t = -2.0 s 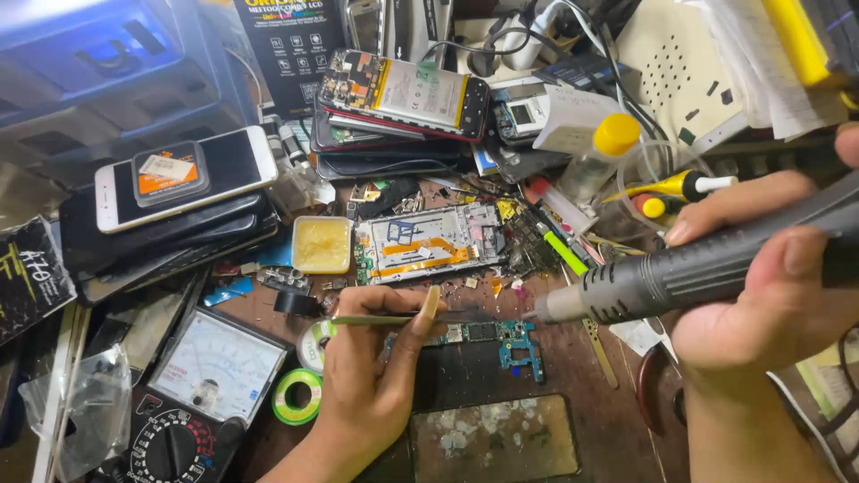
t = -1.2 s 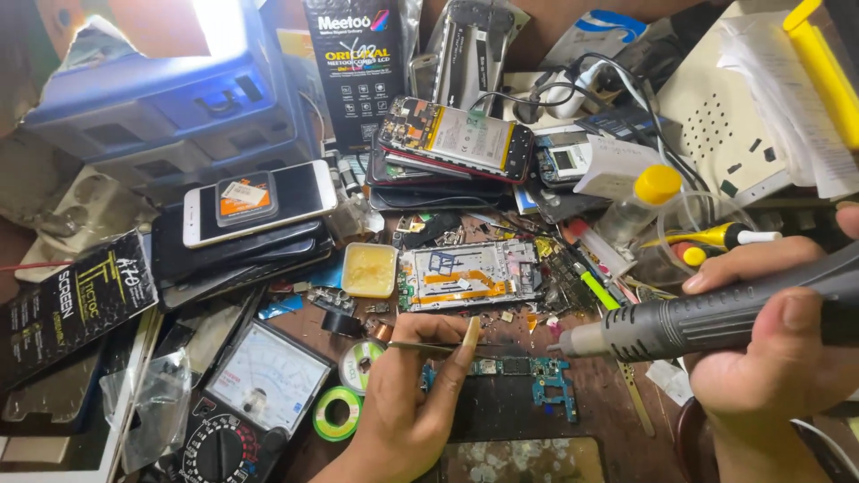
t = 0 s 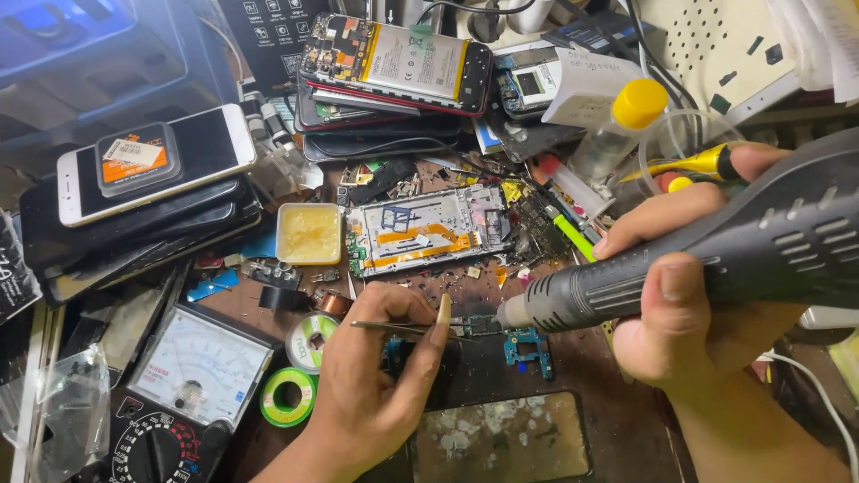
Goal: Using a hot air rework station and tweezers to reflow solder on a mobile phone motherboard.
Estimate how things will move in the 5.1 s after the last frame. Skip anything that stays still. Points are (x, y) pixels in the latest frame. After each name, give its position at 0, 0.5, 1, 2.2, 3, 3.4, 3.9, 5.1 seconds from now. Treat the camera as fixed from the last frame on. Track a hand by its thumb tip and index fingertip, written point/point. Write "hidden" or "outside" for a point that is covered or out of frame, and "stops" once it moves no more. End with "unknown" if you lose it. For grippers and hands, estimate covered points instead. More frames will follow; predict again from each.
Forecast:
dark grey hot air gun: (698, 258) (675, 255) stops
right hand: (663, 270)/(630, 277) (628, 260)/(626, 253) (612, 259)/(608, 243) (621, 264)/(614, 254) (629, 261)/(610, 273) (623, 267)/(636, 232) (626, 261)/(610, 272) (616, 257)/(604, 257)

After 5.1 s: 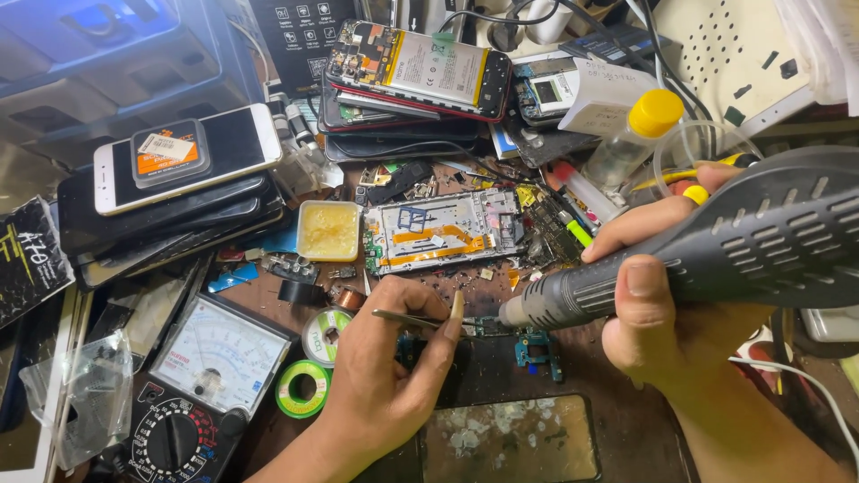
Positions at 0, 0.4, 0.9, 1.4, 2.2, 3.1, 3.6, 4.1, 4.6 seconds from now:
right hand: (632, 259)/(620, 261) (631, 259)/(621, 258) (627, 258)/(614, 273) (624, 271)/(617, 267) (619, 269)/(627, 249) (628, 262)/(619, 263) (626, 262)/(613, 270) (627, 258)/(627, 255) (622, 265)/(608, 280)

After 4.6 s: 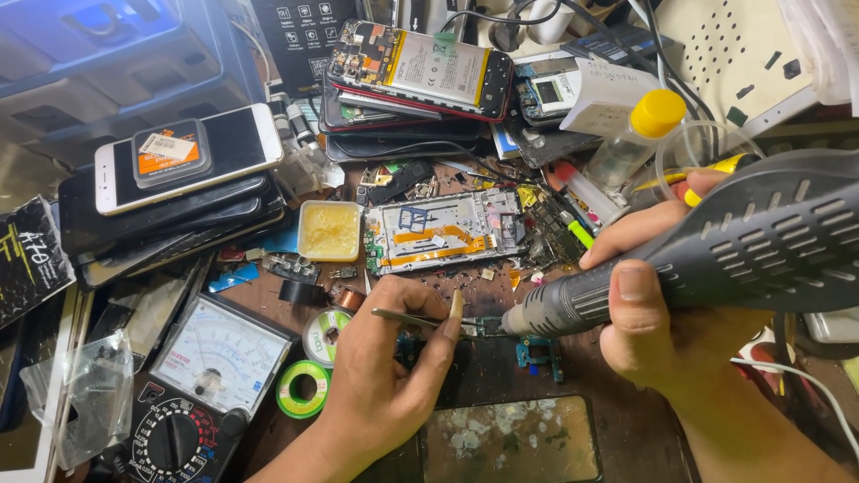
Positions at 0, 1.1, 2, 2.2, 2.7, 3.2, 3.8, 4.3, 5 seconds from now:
right hand: (624, 265)/(610, 280) (628, 260)/(621, 265) (630, 258)/(661, 223) (628, 262)/(622, 256) (626, 263)/(621, 263) (628, 259)/(639, 241) (625, 260)/(618, 264) (630, 262)/(624, 269) (634, 262)/(626, 264)

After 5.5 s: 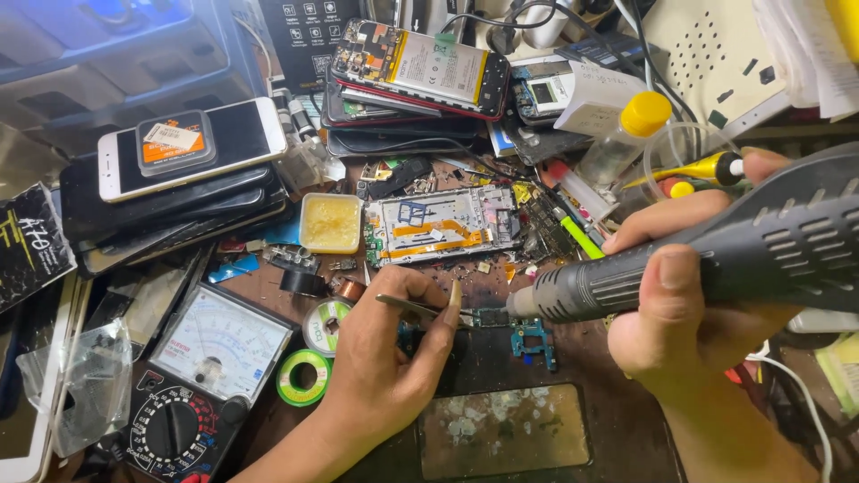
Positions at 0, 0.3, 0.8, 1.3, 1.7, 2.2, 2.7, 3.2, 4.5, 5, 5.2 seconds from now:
dark grey hot air gun: (701, 258) (688, 263) (665, 273) (651, 278) (637, 280) stops
right hand: (667, 252)/(687, 220) (636, 257)/(623, 257) (664, 253)/(617, 279) (652, 258)/(637, 260) (658, 265)/(712, 230) (657, 261)/(708, 232) (650, 262)/(666, 239) (655, 259)/(715, 225) (654, 257)/(705, 228) (649, 265)/(631, 273) (653, 258)/(694, 225)

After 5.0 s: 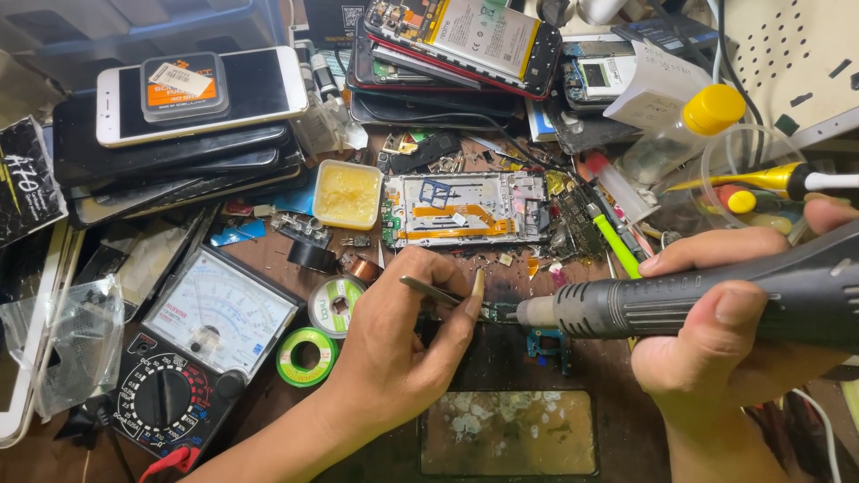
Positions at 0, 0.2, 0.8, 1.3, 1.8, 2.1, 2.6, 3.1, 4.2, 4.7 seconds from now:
right hand: (728, 287)/(687, 289) (734, 279)/(775, 245) (732, 280)/(722, 257) (740, 273)/(795, 245) (730, 275)/(808, 247) (726, 280)/(708, 269) (730, 277)/(808, 248) (725, 273)/(779, 248) (734, 274)/(792, 243) (736, 270)/(797, 247)

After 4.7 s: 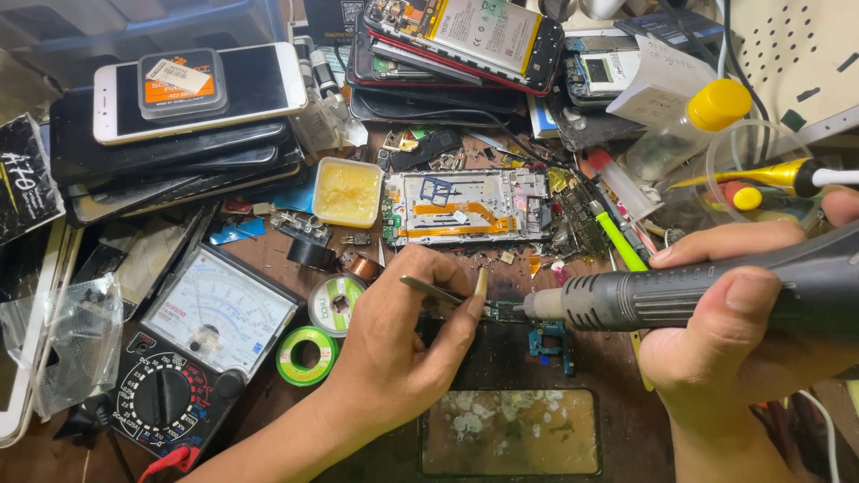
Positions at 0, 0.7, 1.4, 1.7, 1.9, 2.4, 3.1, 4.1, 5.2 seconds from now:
right hand: (743, 268)/(806, 244) (745, 270)/(754, 249) (743, 274)/(822, 256) (739, 269)/(812, 239) (743, 274)/(819, 250) (739, 277)/(818, 254) (743, 270)/(799, 244) (743, 268)/(756, 247) (743, 273)/(807, 254)

